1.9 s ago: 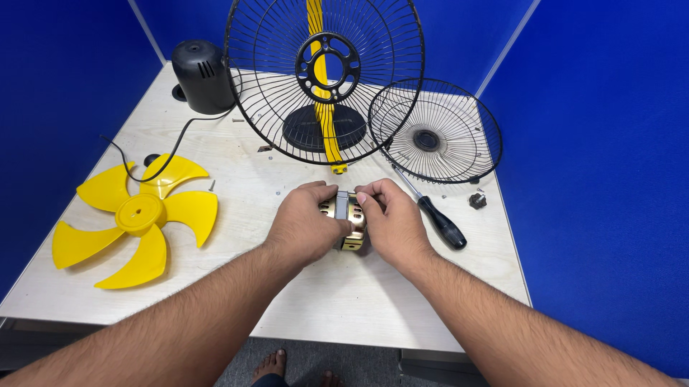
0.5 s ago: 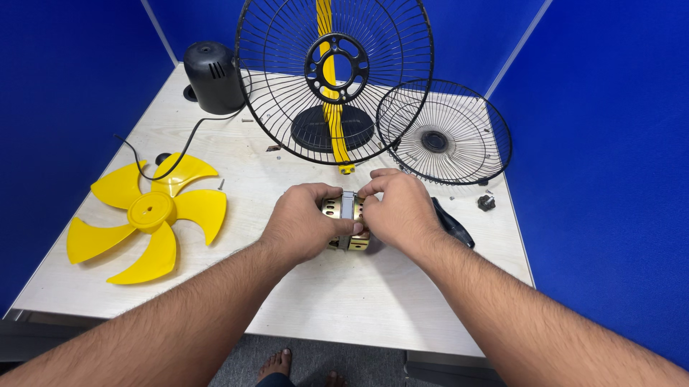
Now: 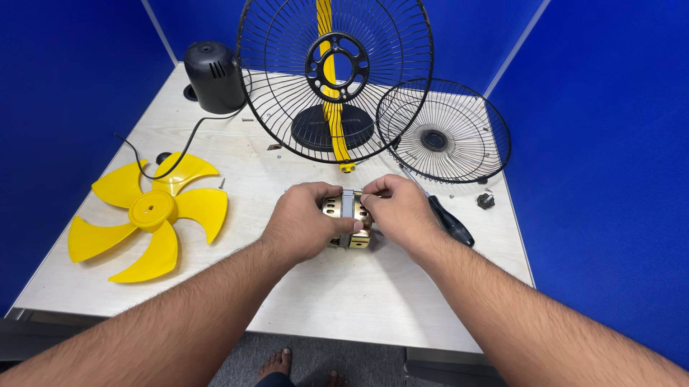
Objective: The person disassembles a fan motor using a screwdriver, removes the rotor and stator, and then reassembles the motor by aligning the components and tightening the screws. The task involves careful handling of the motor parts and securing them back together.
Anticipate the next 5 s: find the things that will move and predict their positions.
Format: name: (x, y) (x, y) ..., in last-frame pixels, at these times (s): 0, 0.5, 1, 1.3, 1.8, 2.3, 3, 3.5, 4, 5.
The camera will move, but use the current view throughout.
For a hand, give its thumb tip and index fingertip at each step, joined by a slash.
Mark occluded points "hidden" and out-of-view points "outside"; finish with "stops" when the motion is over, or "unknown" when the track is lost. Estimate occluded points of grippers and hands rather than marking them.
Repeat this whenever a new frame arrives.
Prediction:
small metal nut: (286, 189) (286, 189) (286, 189) (286, 189) hidden hidden (359, 155) hidden hidden hidden
left hand: (359, 229)/(337, 196) (356, 230)/(336, 197) (293, 192)/(288, 182) (277, 194)/(275, 187) (282, 195)/(276, 198) (290, 164)/(288, 166) (353, 160)/(353, 156) (350, 182)/(342, 171) (356, 232)/(333, 196) (358, 237)/(333, 199)
right hand: (366, 200)/(366, 198) (366, 198)/(364, 197) (370, 188)/(366, 196) (370, 186)/(364, 195) (372, 187)/(367, 190) (370, 174)/(365, 172) (365, 152)/(358, 162) (372, 164)/(374, 175) (360, 192)/(367, 203) (366, 199)/(365, 202)

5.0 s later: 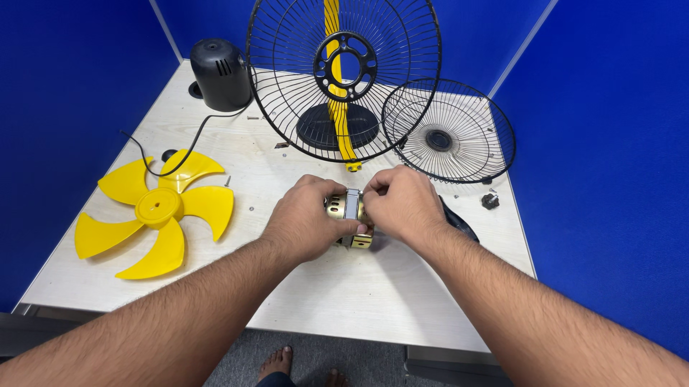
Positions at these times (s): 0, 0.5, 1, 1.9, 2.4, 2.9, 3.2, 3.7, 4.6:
small metal nut: (251, 209) (251, 209) hidden hidden hidden (357, 155) hidden hidden hidden
left hand: (364, 236)/(339, 197) (362, 231)/(338, 197) (296, 193)/(292, 185) (251, 190)/(246, 185) (334, 164)/(329, 162) (348, 163)/(337, 159) (359, 218)/(335, 179) (348, 234)/(340, 196) (351, 230)/(339, 191)
right hand: (371, 198)/(371, 201) (385, 190)/(378, 188) (369, 197)/(371, 188) (375, 185)/(375, 174) (349, 161)/(338, 173) (366, 151)/(361, 163) (381, 172)/(378, 178) (387, 193)/(383, 200) (378, 195)/(378, 202)

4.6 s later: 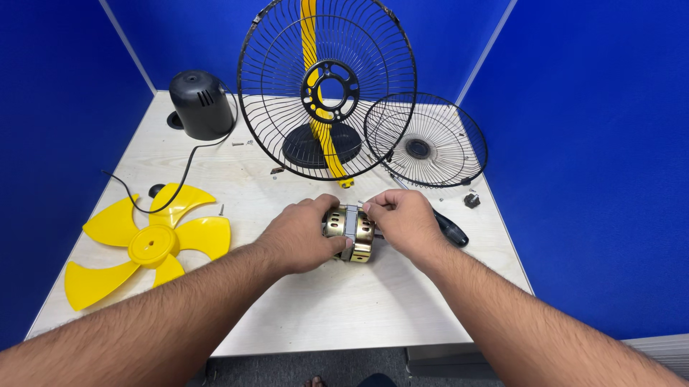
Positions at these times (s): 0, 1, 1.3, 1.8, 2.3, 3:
left hand: (346, 245)/(330, 207) (356, 261)/(340, 217) stops

